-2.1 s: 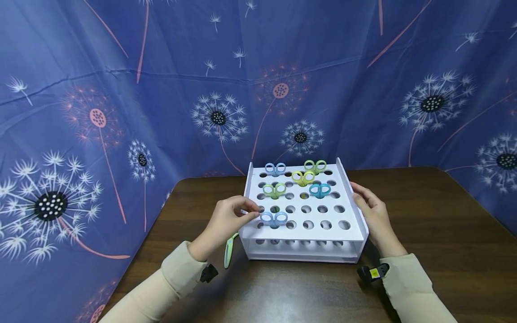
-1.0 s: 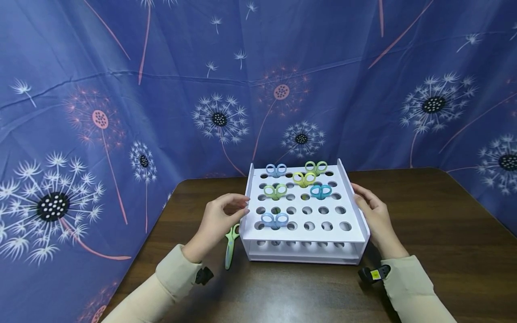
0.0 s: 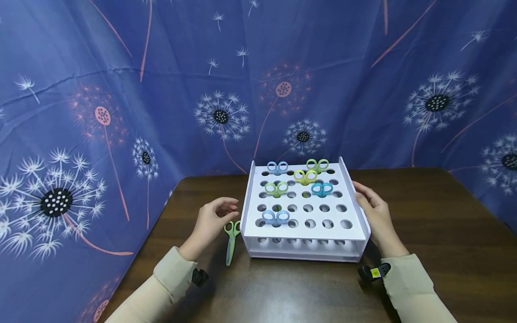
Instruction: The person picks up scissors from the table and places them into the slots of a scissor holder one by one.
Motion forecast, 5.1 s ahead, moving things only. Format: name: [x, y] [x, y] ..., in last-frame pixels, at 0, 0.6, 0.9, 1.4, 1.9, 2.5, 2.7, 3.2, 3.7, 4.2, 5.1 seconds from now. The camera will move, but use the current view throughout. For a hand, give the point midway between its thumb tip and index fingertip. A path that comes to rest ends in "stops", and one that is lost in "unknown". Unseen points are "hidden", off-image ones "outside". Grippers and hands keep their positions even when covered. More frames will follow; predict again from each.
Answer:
light green scissors: [232, 240] [232, 240] [232, 240] [232, 240] [232, 240] [232, 240] [232, 240] [232, 240] [231, 238] [228, 233] [222, 206]
left hand: [242, 210] [236, 213] [233, 214] [233, 216] [232, 216] [233, 222] [234, 224] [232, 226] [230, 224] [228, 219] [217, 191]

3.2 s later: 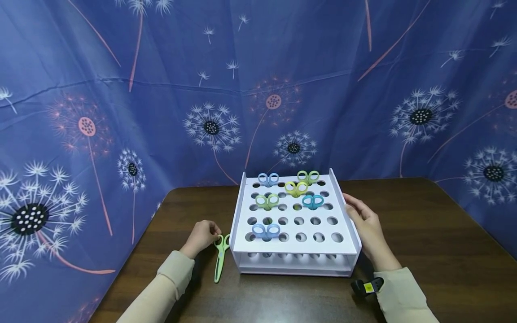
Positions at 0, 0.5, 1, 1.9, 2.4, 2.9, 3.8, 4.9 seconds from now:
light green scissors: [221, 254] [221, 252] [217, 247] [211, 218] [208, 194] [218, 186] [240, 183] [273, 185]
left hand: [222, 239] [220, 237] [217, 231] [206, 202] [199, 181] [204, 176] [220, 173] [256, 174]

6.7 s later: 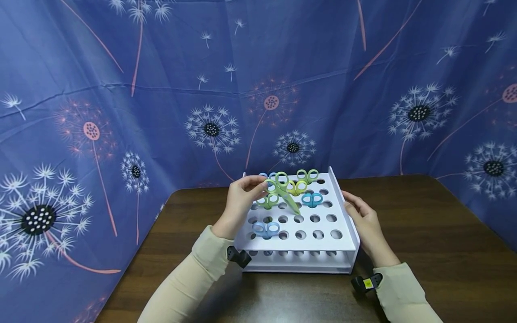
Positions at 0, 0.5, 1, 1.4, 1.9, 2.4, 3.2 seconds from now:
light green scissors: [284, 194] [289, 200] [291, 203] [294, 206] [296, 210] [298, 213] [299, 214]
left hand: [273, 183] [280, 188] [285, 193] [289, 196] [293, 201] [295, 205] unknown

